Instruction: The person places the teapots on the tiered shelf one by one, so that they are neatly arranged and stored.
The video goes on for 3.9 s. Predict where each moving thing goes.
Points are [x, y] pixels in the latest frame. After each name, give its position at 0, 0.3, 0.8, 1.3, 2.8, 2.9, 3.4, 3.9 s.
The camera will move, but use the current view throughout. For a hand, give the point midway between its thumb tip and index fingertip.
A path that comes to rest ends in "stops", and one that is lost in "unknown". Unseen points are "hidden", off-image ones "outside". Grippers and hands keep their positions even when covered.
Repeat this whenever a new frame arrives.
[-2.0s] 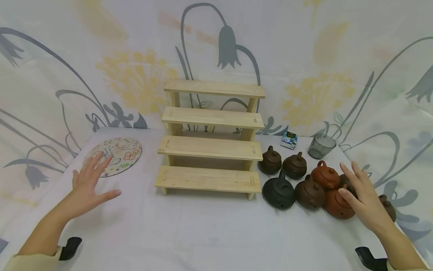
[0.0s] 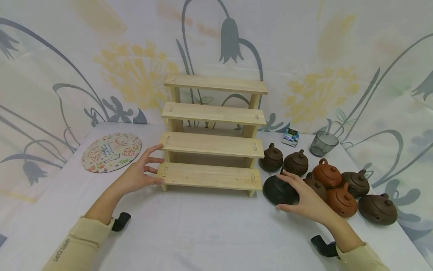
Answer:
black clay teapot: [279, 189] [277, 191] [273, 194] [275, 194] [264, 147] [259, 143] [227, 117] [209, 86]
right hand: [277, 190] [276, 194] [269, 197] [271, 196] [260, 148] [255, 144] [225, 118] [207, 89]

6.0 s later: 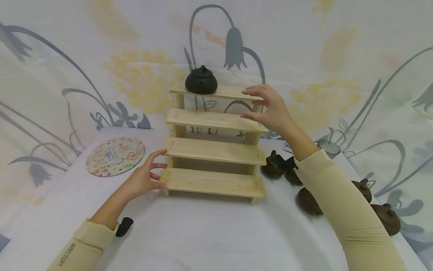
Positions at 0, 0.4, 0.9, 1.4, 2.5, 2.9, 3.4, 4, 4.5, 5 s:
tall brown clay teapot: [273, 166] [273, 166] [273, 166] [273, 166] [274, 167] [272, 173] [276, 189] [276, 189] [289, 173] [291, 148]
right hand: [244, 105] [261, 122] [273, 138] [275, 153] [273, 166] [272, 174] [276, 193] [274, 191] [288, 175] [289, 151]

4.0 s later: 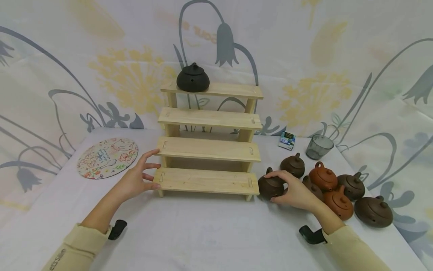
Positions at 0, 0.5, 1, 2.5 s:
tall brown clay teapot: [271, 186] [282, 169] [284, 145] [238, 81]
right hand: [269, 188] [282, 171] [283, 147] [239, 81]

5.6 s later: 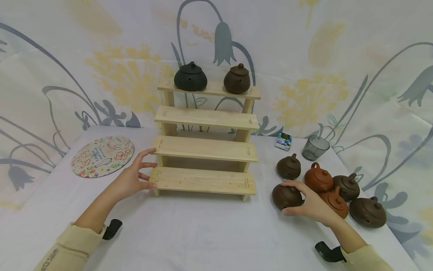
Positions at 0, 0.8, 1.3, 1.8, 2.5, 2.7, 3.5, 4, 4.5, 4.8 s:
round brown clay teapot: [287, 196] [283, 185] [279, 158] [248, 136] [201, 116] [191, 112] [185, 110] stops
right hand: [283, 197] [280, 184] [276, 157] [245, 136] [195, 115] [187, 110] [193, 109] [228, 116] [264, 126] [279, 136]

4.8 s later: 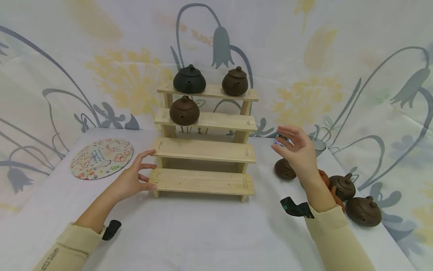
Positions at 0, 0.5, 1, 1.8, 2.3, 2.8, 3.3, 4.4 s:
small dark brown teapot: [285, 169] [285, 169] [285, 169] [285, 169] [284, 170] [281, 167] [283, 145] [251, 121]
right hand: [277, 136] [289, 152] [292, 159] [285, 164] [282, 163] [282, 159] [284, 137] [253, 113]

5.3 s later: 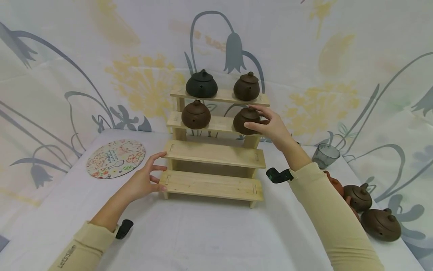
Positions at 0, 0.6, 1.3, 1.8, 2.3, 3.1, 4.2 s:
wide red clay teapot: [344, 216] [344, 216] [344, 216] [344, 216] [344, 216] [344, 216] [331, 211]
right hand: [250, 115] [270, 125] [295, 146] [313, 158] [329, 172] [338, 193] [320, 208]

